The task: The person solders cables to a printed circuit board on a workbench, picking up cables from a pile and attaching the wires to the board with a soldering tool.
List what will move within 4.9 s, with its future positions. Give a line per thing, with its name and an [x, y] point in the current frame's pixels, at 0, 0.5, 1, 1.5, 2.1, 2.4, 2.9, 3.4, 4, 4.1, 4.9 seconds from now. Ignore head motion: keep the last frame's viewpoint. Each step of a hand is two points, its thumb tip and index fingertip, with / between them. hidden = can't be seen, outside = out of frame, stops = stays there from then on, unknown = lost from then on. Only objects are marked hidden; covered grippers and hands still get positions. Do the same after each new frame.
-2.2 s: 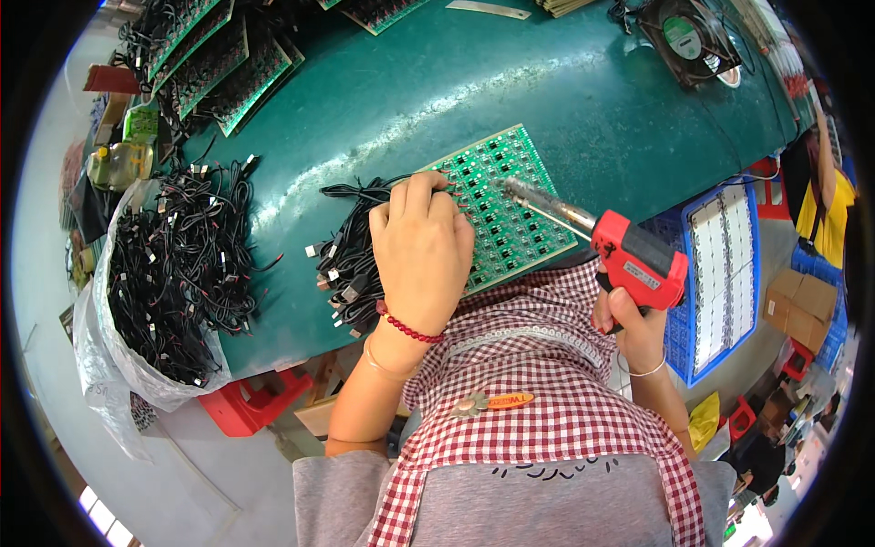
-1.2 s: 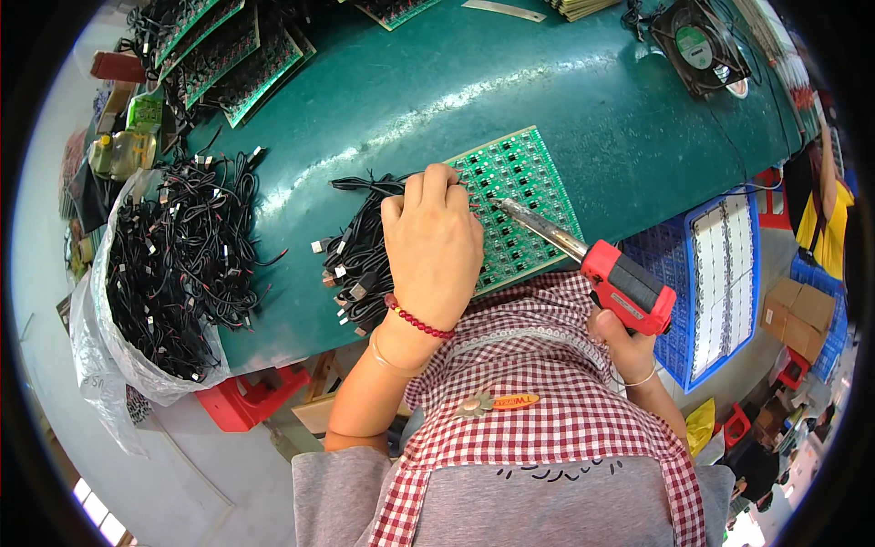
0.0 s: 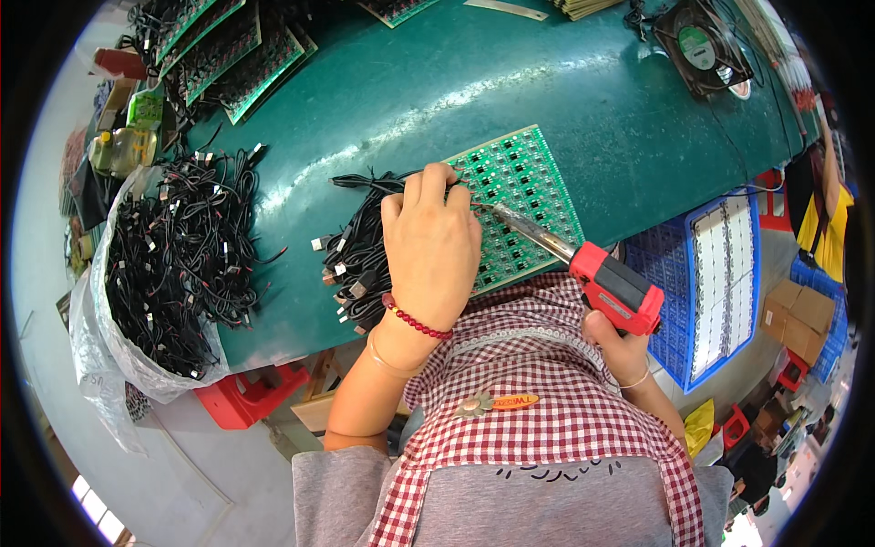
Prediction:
red soldering gun: [608, 282] [618, 282] [622, 284] [620, 288] [615, 290] [625, 266] [640, 272] [615, 293] [617, 290] [621, 288] [649, 280]
left hand: [463, 209]/[459, 206] [461, 210]/[457, 207] [462, 210]/[457, 209] [467, 216]/[462, 216] [474, 218]/[470, 207] [457, 219]/[454, 211] [462, 212]/[459, 205] [465, 212]/[462, 210] [468, 209]/[466, 205] [467, 213]/[467, 208] [479, 204]/[480, 199]
right hand: [582, 321]/[584, 293] [590, 321]/[594, 294] [596, 320]/[599, 296] [596, 322]/[597, 300] [589, 325]/[592, 302] [605, 302]/[605, 284] [613, 303]/[615, 289] [586, 336]/[588, 309] [590, 331]/[590, 310] [596, 324]/[597, 307] [625, 310]/[618, 287]

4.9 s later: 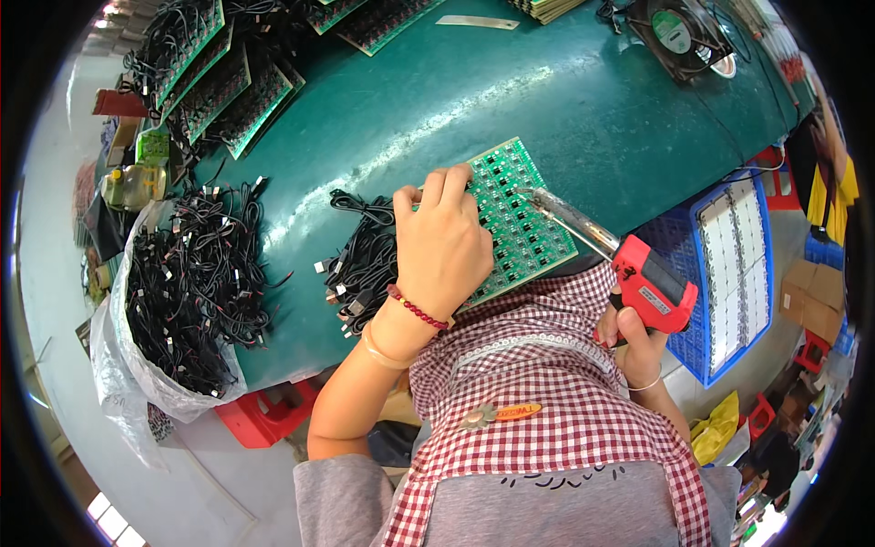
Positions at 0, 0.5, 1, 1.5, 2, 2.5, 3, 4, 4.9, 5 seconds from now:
red soldering gun: [645, 278] [650, 276] [610, 297] [611, 298] [612, 299] [619, 288] [607, 287] [605, 286] [755, 240] [774, 238]
left hand: [467, 218]/[468, 213] [456, 243]/[449, 239] [464, 236]/[456, 234] [459, 231]/[453, 237] [460, 233]/[454, 238] [447, 220]/[441, 214] [456, 221]/[451, 221] stops
right hand: [623, 310]/[615, 287] [624, 310]/[617, 287] [585, 336]/[588, 312] [583, 338]/[586, 316] [587, 336]/[586, 316] [596, 319]/[596, 310] [586, 323]/[591, 296] [584, 320]/[585, 311] [714, 268]/[702, 238] [741, 257]/[730, 226]

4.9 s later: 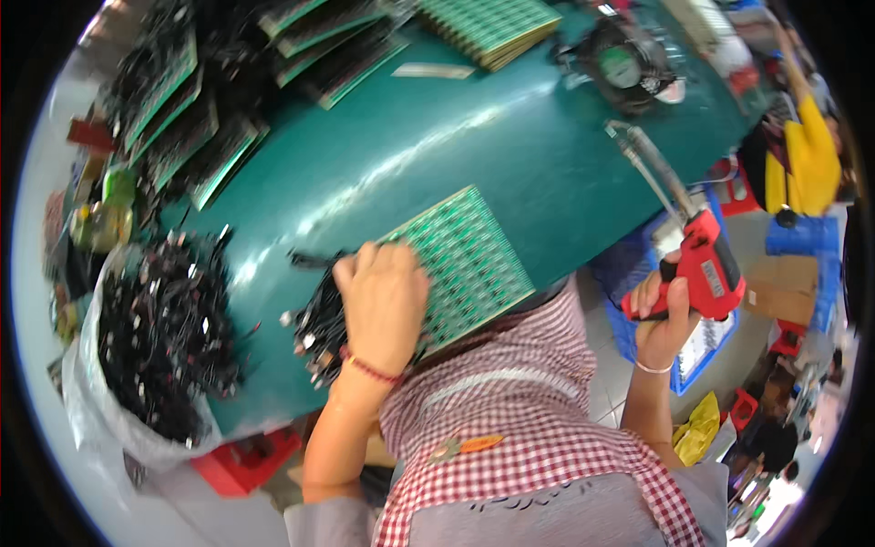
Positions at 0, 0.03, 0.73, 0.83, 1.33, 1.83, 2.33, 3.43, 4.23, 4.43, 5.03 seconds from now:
red soldering gun: [710, 260] [728, 255] [738, 146] [735, 140] [752, 218] [755, 238] [705, 257] [465, 311] [521, 247] [513, 248] [590, 285]
black USB cable: [316, 260] [317, 261] [330, 253] [331, 248] [323, 256] stops
black USB cable: hidden hidden hidden hidden [192, 254] [226, 300] [225, 306] hidden [456, 338] [455, 337] [441, 307]
left hand: [418, 270]/[416, 268] [415, 272]/[413, 270] [423, 268]/[419, 264] [427, 265]/[422, 259] [236, 229]/[229, 215] [271, 236]/[260, 213] [333, 232]/[332, 246] [470, 353]/[459, 355] [469, 332]/[462, 332] [464, 328]/[459, 328] [425, 287]/[420, 288]
right hand: [670, 292]/[656, 265] [697, 278]/[684, 250] [712, 136]/[710, 147] [714, 138]/[712, 150] [731, 215]/[728, 204] [733, 237]/[729, 220] [654, 281]/[664, 247] [488, 348]/[483, 299] [489, 316]/[489, 301] [484, 320]/[487, 299] [559, 331]/[563, 307]

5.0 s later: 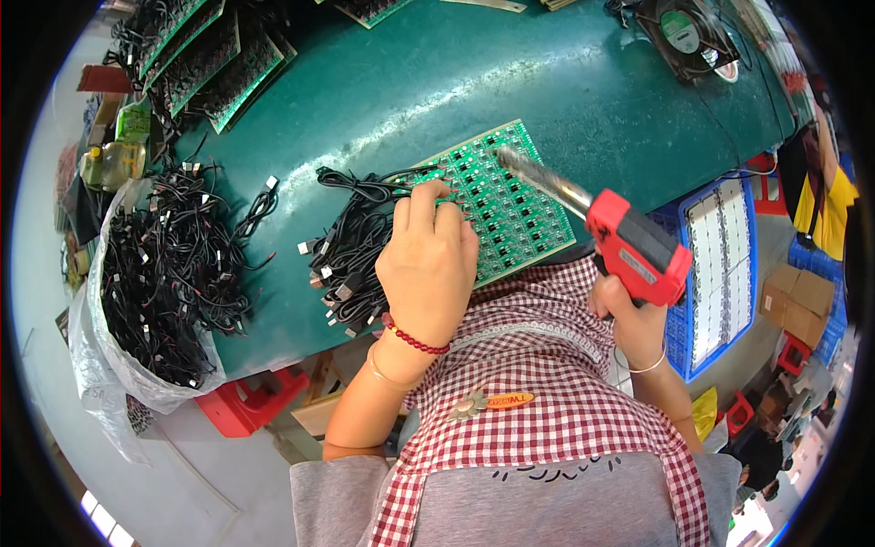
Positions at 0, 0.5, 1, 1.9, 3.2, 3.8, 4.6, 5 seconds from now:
red soldering gun: [630, 243] [609, 287] [619, 290] [611, 300] hidden [801, 271] [564, 191] [566, 187]
black USB cable: [475, 245] [466, 220] [468, 218] [474, 223] hidden hidden hidden hidden
black USB cable: hidden hidden hidden hidden [203, 242] [208, 232] [466, 266] [494, 271]
left hand: [458, 223]/[453, 223] [456, 226]/[449, 221] [458, 223]/[451, 226] [460, 226]/[457, 225] [210, 238]/[203, 228] [218, 205]/[217, 196] [487, 260]/[481, 232] [502, 275]/[489, 262]
right hand: [594, 287]/[599, 263] [584, 328]/[584, 302] [585, 332]/[586, 308] [582, 339]/[583, 312] [842, 236]/[833, 207] [786, 280]/[780, 252] [508, 262]/[512, 244] [520, 260]/[524, 238]

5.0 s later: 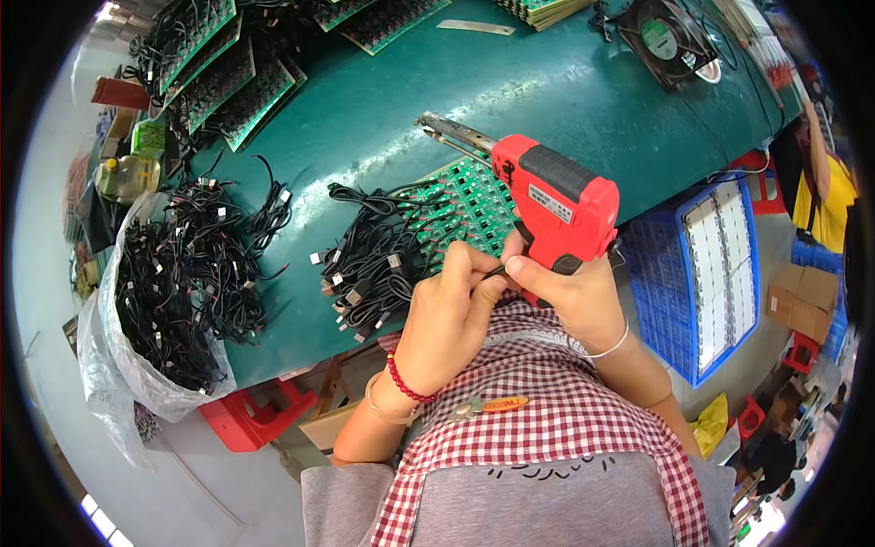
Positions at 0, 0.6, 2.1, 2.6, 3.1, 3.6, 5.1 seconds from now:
red soldering gun: [551, 193] [548, 198] [605, 306] [609, 307] [605, 308] [621, 304] [615, 314]
black USB cable: [489, 273] [485, 273] [472, 240] stops
left hand: [497, 278]/[484, 266] [489, 270]/[484, 270] [457, 245]/[456, 244] stops
right hand: [512, 262]/[515, 242] [515, 261]/[519, 242] [586, 336]/[587, 316] [585, 336]/[587, 315] [581, 339]/[583, 323] [595, 336]/[595, 321] [587, 343]/[589, 327]

